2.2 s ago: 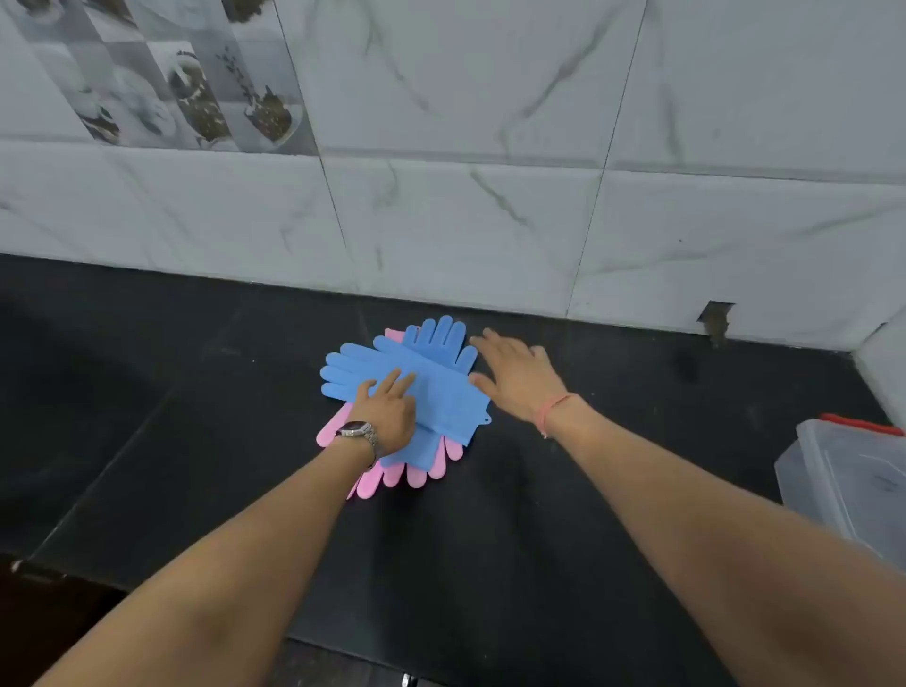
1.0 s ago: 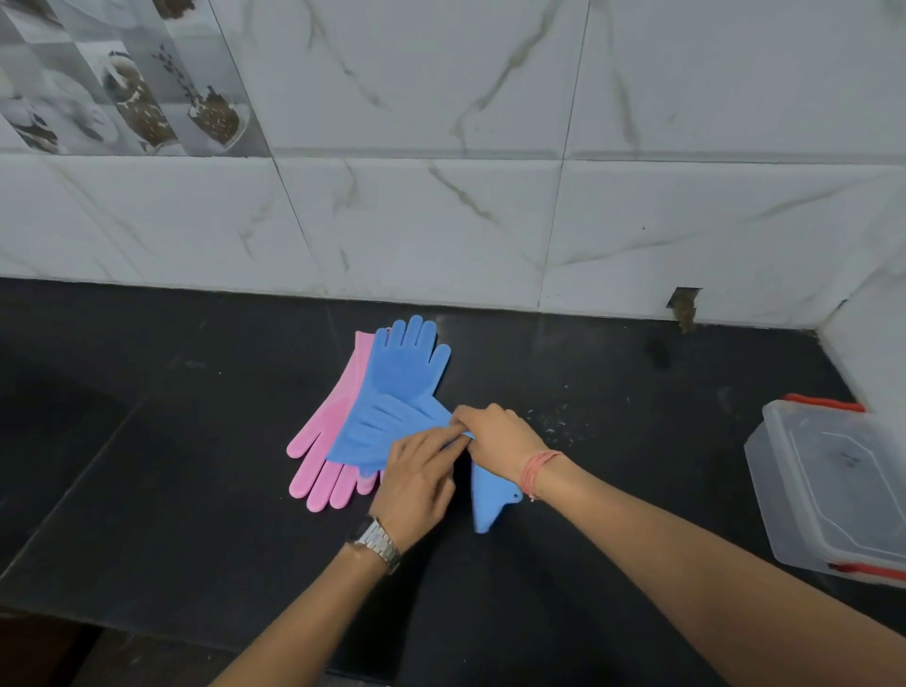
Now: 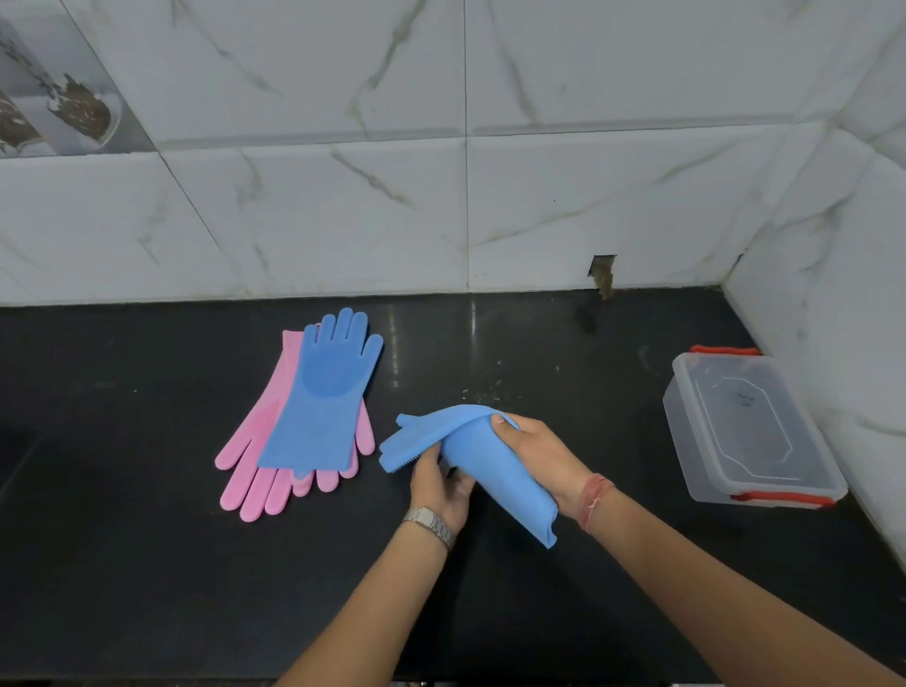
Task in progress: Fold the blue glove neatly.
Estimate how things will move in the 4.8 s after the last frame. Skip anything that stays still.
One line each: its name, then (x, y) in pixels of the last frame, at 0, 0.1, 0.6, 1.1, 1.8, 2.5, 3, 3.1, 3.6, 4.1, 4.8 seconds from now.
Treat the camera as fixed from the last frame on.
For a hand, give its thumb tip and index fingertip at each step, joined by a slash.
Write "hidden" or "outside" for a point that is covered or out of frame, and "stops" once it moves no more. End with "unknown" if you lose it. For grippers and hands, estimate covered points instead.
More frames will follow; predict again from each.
blue silicone glove: (474, 450) (482, 455) (514, 461) (536, 424) (543, 411) stops
blue silicone glove: (327, 397) (327, 397) (327, 397) (327, 397) (327, 397) (319, 383) (443, 421) (480, 432) (552, 433) (543, 422) (549, 426)
left hand: (447, 426)/(458, 426) (448, 416)/(465, 419) (480, 398)/(484, 399) (500, 395)/(502, 389) (479, 400)/(466, 378) (362, 396)/(354, 385) (426, 393)/(440, 367) (468, 398)/(482, 367) (511, 451)/(521, 417) (517, 435)/(507, 398) (522, 464)/(508, 435)
right hand: (492, 417)/(469, 425) (501, 414)/(476, 423) (543, 431)/(518, 439) (557, 439)/(546, 437) (576, 457)/(579, 428) (524, 453)/(531, 412) (500, 447)/(486, 456) (519, 432)/(479, 448) (558, 412)/(554, 379) (561, 398)/(567, 384) (572, 437)/(574, 406)

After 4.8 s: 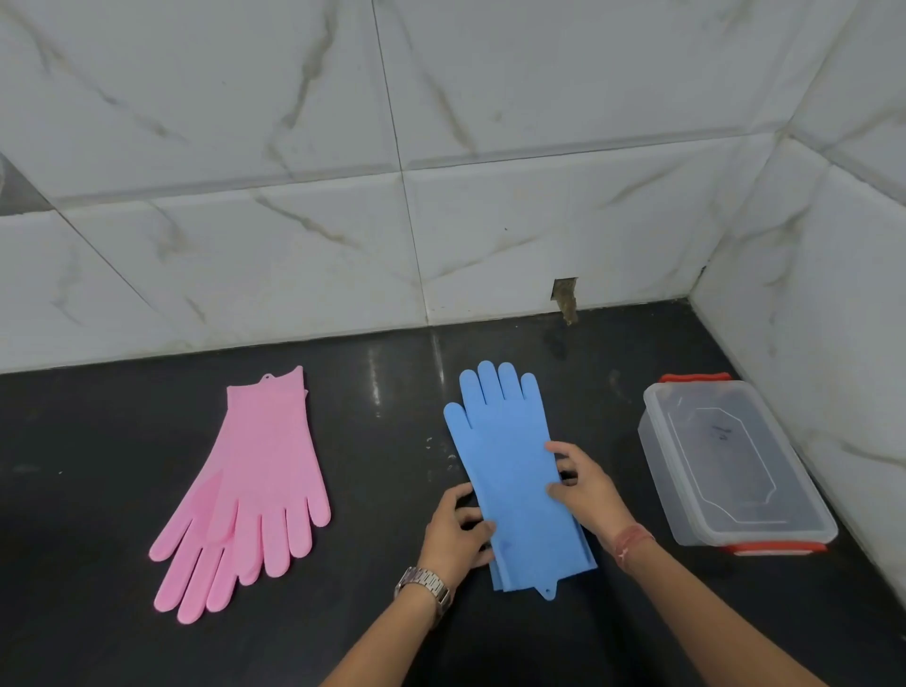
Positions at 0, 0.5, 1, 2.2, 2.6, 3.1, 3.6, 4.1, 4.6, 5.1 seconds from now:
blue silicone glove: (518, 475) (518, 475) (518, 475) (518, 475) (505, 462) (510, 447) (505, 469) (497, 456) (500, 464) (496, 465)
blue silicone glove: (518, 477) (519, 478) (515, 479) (515, 479) (504, 463) (508, 438) (499, 447) (494, 453) (497, 461) (493, 463)
left hand: (493, 522)/(476, 487) (490, 517)/(484, 480) (405, 508)/(404, 486) (392, 499)/(399, 476) (473, 520)/(488, 462) (485, 480)/(490, 468) (471, 466)/(479, 471) (468, 462)/(465, 485) (488, 482)/(477, 475) (477, 492)/(493, 447)
right hand: (545, 485)/(545, 449) (556, 493)/(559, 471) (553, 490)/(555, 469) (536, 496)/(548, 447) (531, 475)/(516, 458) (534, 476)/(532, 455) (545, 456)/(533, 452) (532, 437)/(553, 462) (537, 448)/(560, 481) (534, 454)/(525, 439)

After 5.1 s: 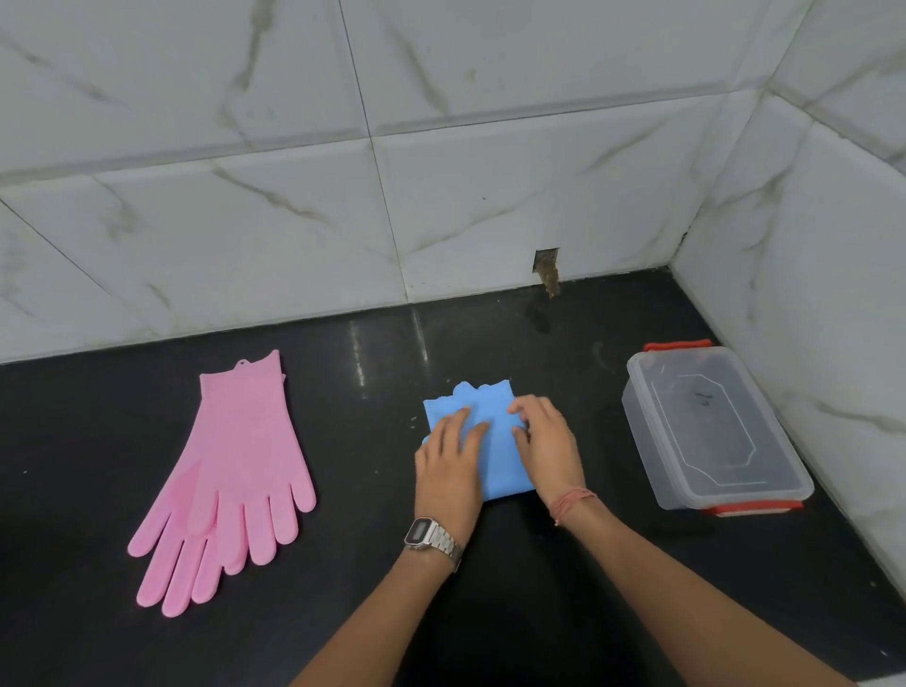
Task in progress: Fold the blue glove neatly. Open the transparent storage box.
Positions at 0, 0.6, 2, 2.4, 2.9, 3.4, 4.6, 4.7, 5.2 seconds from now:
transparent storage box with red latches: (711, 433) (711, 433) (711, 433) (709, 428) (697, 427) (692, 421) (684, 431) stops
left hand: (464, 470)/(478, 424) (493, 458)/(480, 417) (525, 449)/(518, 405) (682, 498)/(700, 472) (719, 526)/(719, 497) (710, 516)/(707, 496) (644, 353)/(635, 368) (627, 366)/(621, 380) (674, 472)/(670, 486)
right hand: (520, 430)/(511, 415) (499, 443)/(506, 399) (539, 442)/(550, 388) (743, 510)/(730, 486) (750, 527)/(758, 506) (750, 518)/(757, 509) (753, 505)/(807, 476) (775, 477)/(812, 455) (746, 455)/(795, 453)

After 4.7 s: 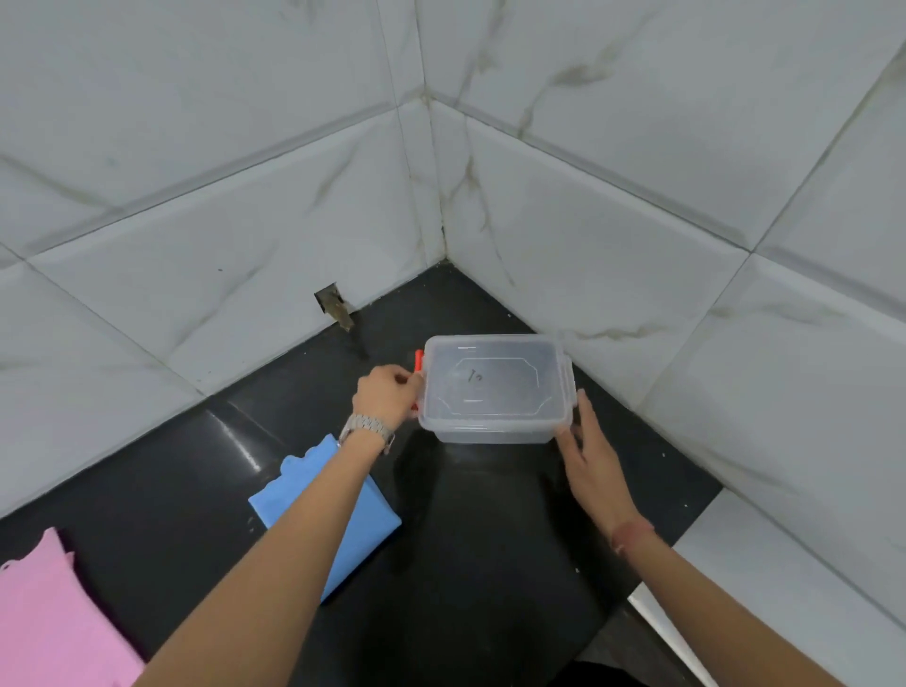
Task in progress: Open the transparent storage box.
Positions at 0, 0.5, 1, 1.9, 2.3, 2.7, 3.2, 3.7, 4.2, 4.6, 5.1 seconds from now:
transparent storage box with red latches: (494, 394) (498, 399) (504, 399) (494, 394) (494, 389) (489, 387) (494, 391) (486, 399) (478, 400) (471, 402) (468, 399)
transparent box lid: (495, 381) (497, 392) (501, 391) (490, 385) (490, 380) (485, 378) (483, 370) (364, 333) (251, 402) (253, 422) (252, 423)
left hand: (422, 373)/(422, 387) (484, 452)/(494, 462) (484, 451)/(481, 468) (532, 470)/(521, 433) (520, 447)/(521, 422) (518, 440)/(514, 412) (522, 439)/(516, 409) (378, 365)/(363, 352) (188, 420)/(196, 418) (195, 470)/(201, 465) (401, 553)/(364, 488)
right hand: (555, 417)/(578, 382) (533, 407)/(573, 383) (523, 442)/(514, 439) (529, 448)/(523, 441) (520, 440)/(520, 434) (515, 434)/(517, 425) (515, 439)/(519, 437) (520, 441)/(523, 437) (522, 442)/(520, 436) (534, 445)/(525, 451) (494, 499)/(481, 502)

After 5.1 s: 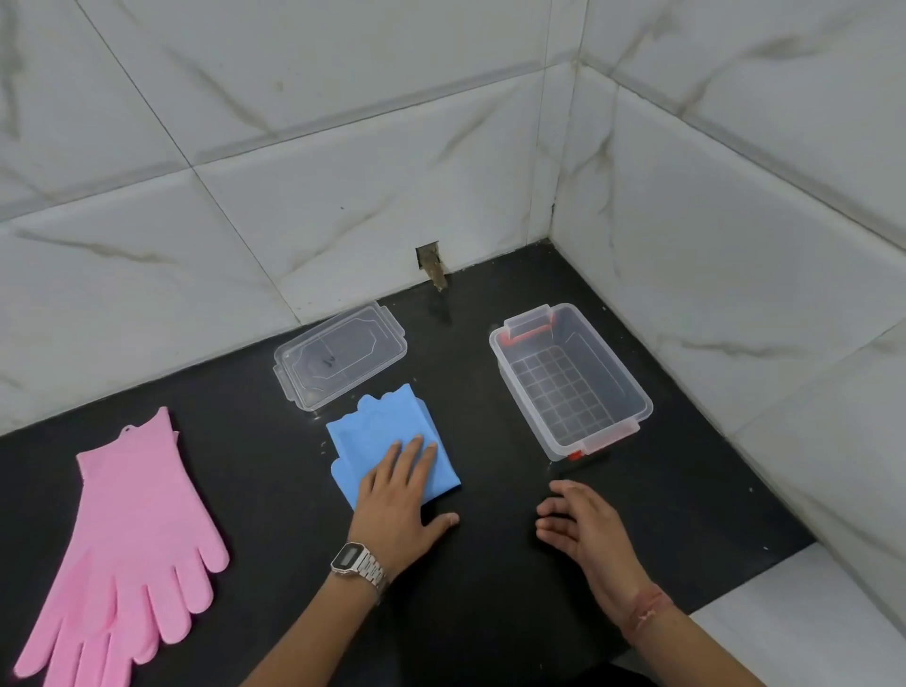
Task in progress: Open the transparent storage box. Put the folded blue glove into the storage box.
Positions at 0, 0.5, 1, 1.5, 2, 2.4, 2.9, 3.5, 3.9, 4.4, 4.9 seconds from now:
blue silicone glove: (389, 446) (390, 440) (468, 478) (519, 490) (567, 459) (667, 370) (556, 371) (558, 368) (564, 384) (554, 371) (552, 368)
blue silicone glove: (386, 446) (388, 440) (471, 481) (523, 493) (568, 462) (668, 373) (556, 373) (559, 368) (564, 384) (554, 371) (553, 368)
left hand: (456, 511)/(431, 442) (421, 476)/(430, 433) (425, 431)/(445, 423) (462, 437)/(478, 440) (520, 393)/(528, 400) (533, 382)/(536, 364) (552, 453)/(552, 411) (551, 409)/(555, 393) (543, 397)/(535, 403) (556, 416)/(546, 356) (555, 399)/(541, 359)
right hand: (560, 485)/(545, 484) (536, 500)/(518, 503) (532, 475)/(501, 464) (594, 451)/(530, 449) (577, 479)/(556, 449) (653, 396)/(663, 369) (567, 402)/(540, 371) (548, 435)/(530, 394) (588, 391)/(571, 369) (578, 400)/(545, 346) (577, 391)/(551, 342)

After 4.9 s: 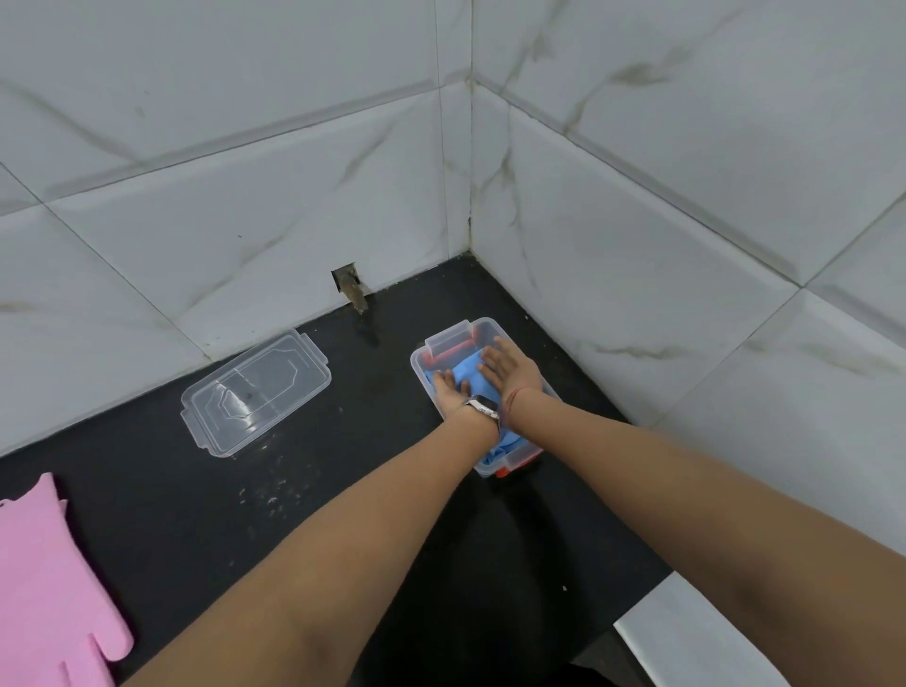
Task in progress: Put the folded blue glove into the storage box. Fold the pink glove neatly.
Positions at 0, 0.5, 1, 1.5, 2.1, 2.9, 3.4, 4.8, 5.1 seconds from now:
blue silicone glove: (476, 387) (468, 391) (465, 395) (466, 390) (472, 385) (456, 405) (471, 402) stops
blue silicone glove: (476, 387) (468, 391) (465, 395) (466, 390) (472, 385) (456, 405) (475, 406) stops
pink silicone glove: (42, 598) (42, 598) (42, 598) (42, 598) (42, 598) (42, 598) (42, 598) (215, 555) (347, 520)
left hand: (482, 416)/(468, 376) (513, 478)/(488, 437) (513, 473)/(489, 439) (507, 459)/(480, 447) (508, 460)/(495, 437) (394, 486)/(390, 435) (208, 549)/(197, 518) (57, 486)/(126, 451) (253, 515)/(272, 478)
right hand: (504, 405)/(476, 358) (479, 434)/(449, 386) (469, 422)/(453, 367) (488, 413)/(466, 366) (502, 430)/(483, 384) (467, 395)/(447, 357) (350, 431)/(311, 385) (175, 575)/(160, 548) (339, 521)/(320, 507)

